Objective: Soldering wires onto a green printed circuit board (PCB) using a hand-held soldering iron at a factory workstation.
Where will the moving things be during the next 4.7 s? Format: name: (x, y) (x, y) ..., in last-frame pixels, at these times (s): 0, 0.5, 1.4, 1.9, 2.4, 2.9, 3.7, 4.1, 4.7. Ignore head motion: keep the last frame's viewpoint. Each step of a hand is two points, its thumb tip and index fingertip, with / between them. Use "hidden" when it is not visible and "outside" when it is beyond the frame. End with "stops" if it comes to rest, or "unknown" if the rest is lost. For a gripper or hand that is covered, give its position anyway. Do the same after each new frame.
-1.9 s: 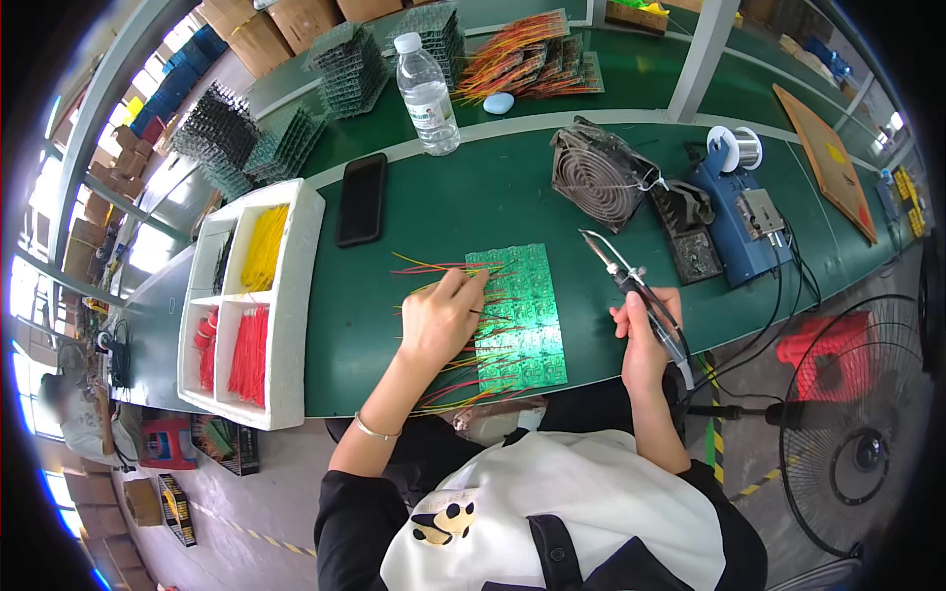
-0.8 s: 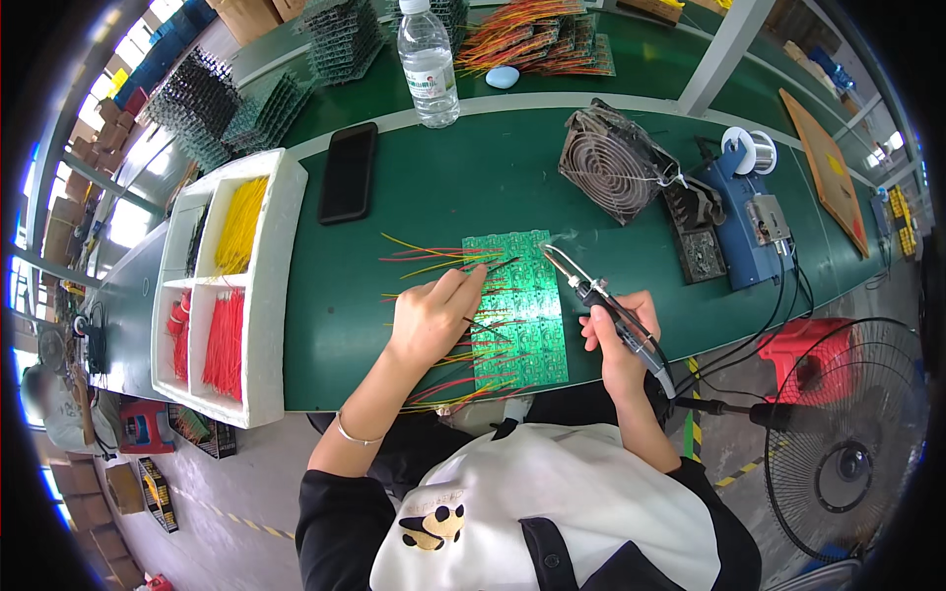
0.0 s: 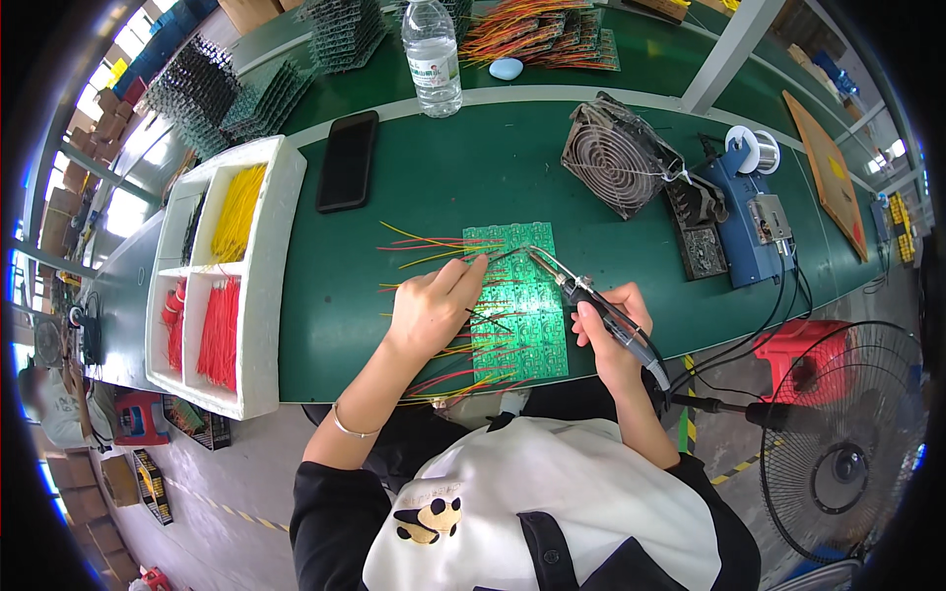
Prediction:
soldering iron: (602, 309) (624, 303) (632, 313) (608, 337) (602, 338) (599, 341) (649, 314) stops
green circuit board with wires: (516, 301) (516, 301) (516, 301) (516, 301) (516, 301) (516, 301) (516, 301) (516, 301) (513, 268)
bunch of black wires: (476, 312) (477, 312) (469, 334) (476, 344) (475, 344) (477, 346) (480, 343) (471, 345) (502, 285)
left hand: (470, 282)/(481, 259) (474, 280)/(483, 259) (477, 298)/(483, 287) (483, 310)/(487, 299) (479, 311)/(487, 299) (479, 313)/(486, 298) (477, 315)/(488, 300) (491, 344)/(484, 319) (505, 309)/(495, 305)
right hand: (581, 305)/(596, 303) (612, 301)/(623, 303) (620, 312)/(632, 312) (595, 336)/(608, 336) (588, 343)/(600, 338) (584, 344)/(598, 340) (636, 313)/(648, 310) (631, 304)/(643, 304) (632, 307)/(642, 304)

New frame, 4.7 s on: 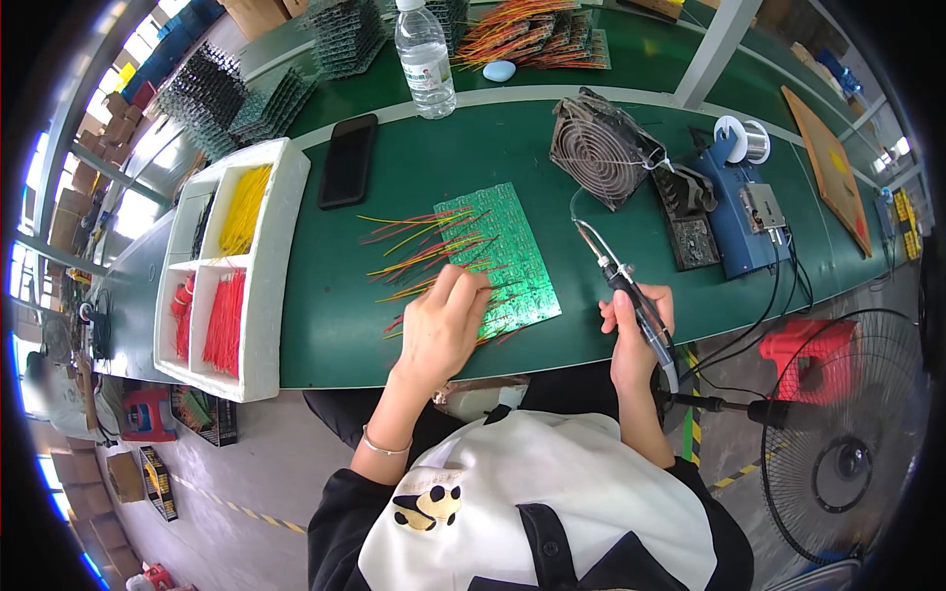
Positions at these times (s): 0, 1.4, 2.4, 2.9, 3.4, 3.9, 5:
soldering iron: (631, 295) (584, 322) (589, 316) (636, 297) (625, 305) (607, 329) (598, 340)
bunch of black wires: (488, 273) (490, 271) (489, 270) (413, 303) (496, 302) stops
left hand: (490, 296)/(481, 292) (479, 288)/(479, 278) (479, 285)/(479, 277) (402, 294)/(403, 286) (484, 318)/(491, 305) stops
right hand: (618, 294)/(629, 292) (566, 321)/(580, 317) (575, 316)/(589, 312) (625, 298)/(637, 296) (610, 309)/(624, 299) (596, 333)/(609, 327) (588, 346)/(601, 341)

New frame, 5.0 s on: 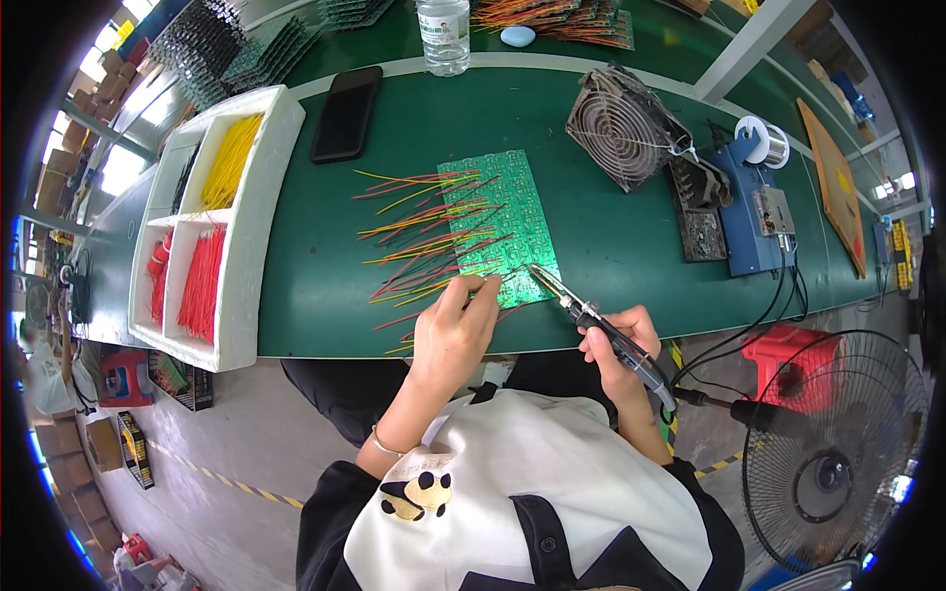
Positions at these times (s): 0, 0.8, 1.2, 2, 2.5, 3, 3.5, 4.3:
soldering iron: (602, 325) (636, 308) (666, 279) (614, 312) (600, 329) (595, 337) (594, 337) (624, 300)
green circuit board with wires: (498, 228) (498, 228) (498, 228) (495, 204) (494, 214) stops
left hand: (488, 297)/(497, 280) (489, 296)/(498, 278) (497, 340)/(511, 323) (481, 293)/(491, 274) (487, 295)/(495, 279) (482, 302)/(496, 280) (482, 301)/(495, 279) (488, 286)/(489, 265)
right hand: (591, 330)/(604, 327) (630, 314)/(639, 311) (661, 274)/(666, 278) (606, 312)/(619, 309) (587, 333)/(604, 326) (581, 339)/(596, 334) (580, 339)/(595, 334) (626, 304)/(636, 303)

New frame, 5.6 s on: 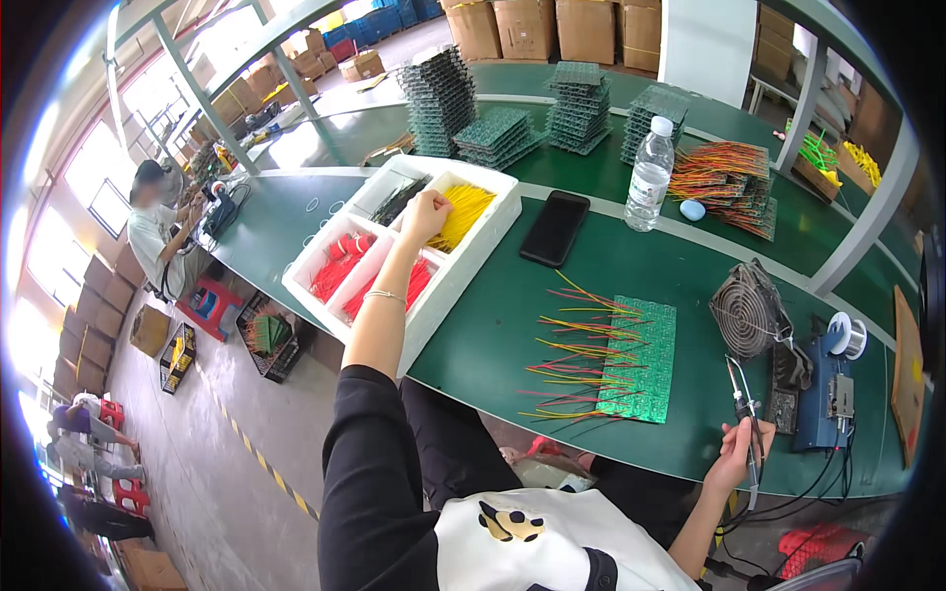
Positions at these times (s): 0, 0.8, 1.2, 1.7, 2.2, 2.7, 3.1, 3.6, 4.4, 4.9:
small bunch of yellow wires: hidden (453, 201) (452, 206) (440, 192) (442, 200) (449, 206) (454, 208) (442, 196) (623, 263) (620, 302)
left hand: (450, 209)/(447, 205) (446, 202)/(441, 196) (451, 206)/(446, 207) (438, 189)/(438, 191) (447, 202)/(443, 201) (454, 210)/(446, 207) (457, 213)/(449, 210) (446, 199)/(439, 201) (611, 271)/(604, 274) (610, 300)/(616, 294)

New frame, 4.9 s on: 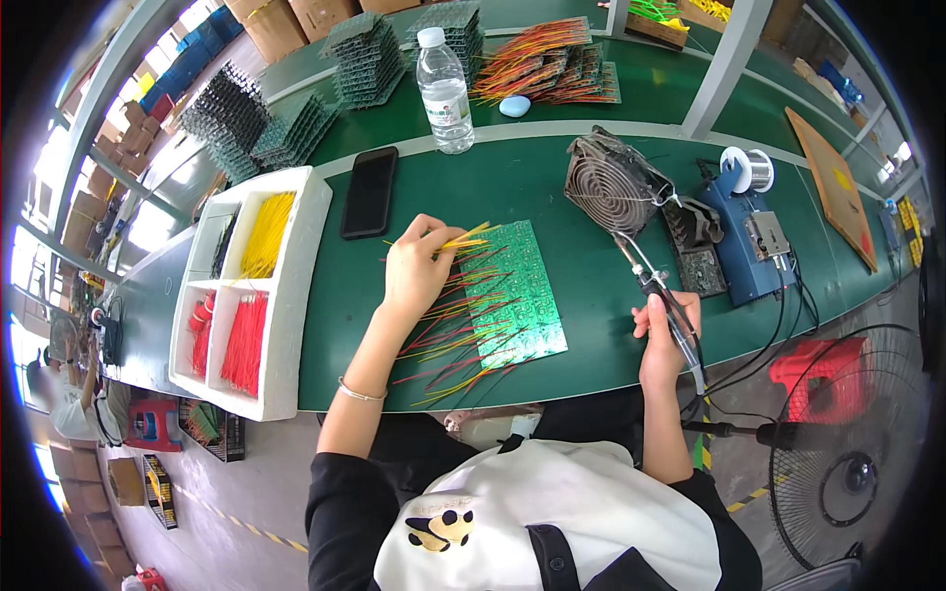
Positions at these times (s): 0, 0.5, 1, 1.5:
soldering iron: (662, 300) (604, 280) (598, 282) (590, 288)
small bunch of yellow wires: (464, 239) (485, 256) (485, 270) (488, 273)
left hand: (453, 243)/(456, 234) (466, 261)/(473, 248) stops
right hand: (652, 297)/(660, 299) (590, 275)/(601, 278) (586, 279)/(597, 284) (576, 287)/(586, 286)

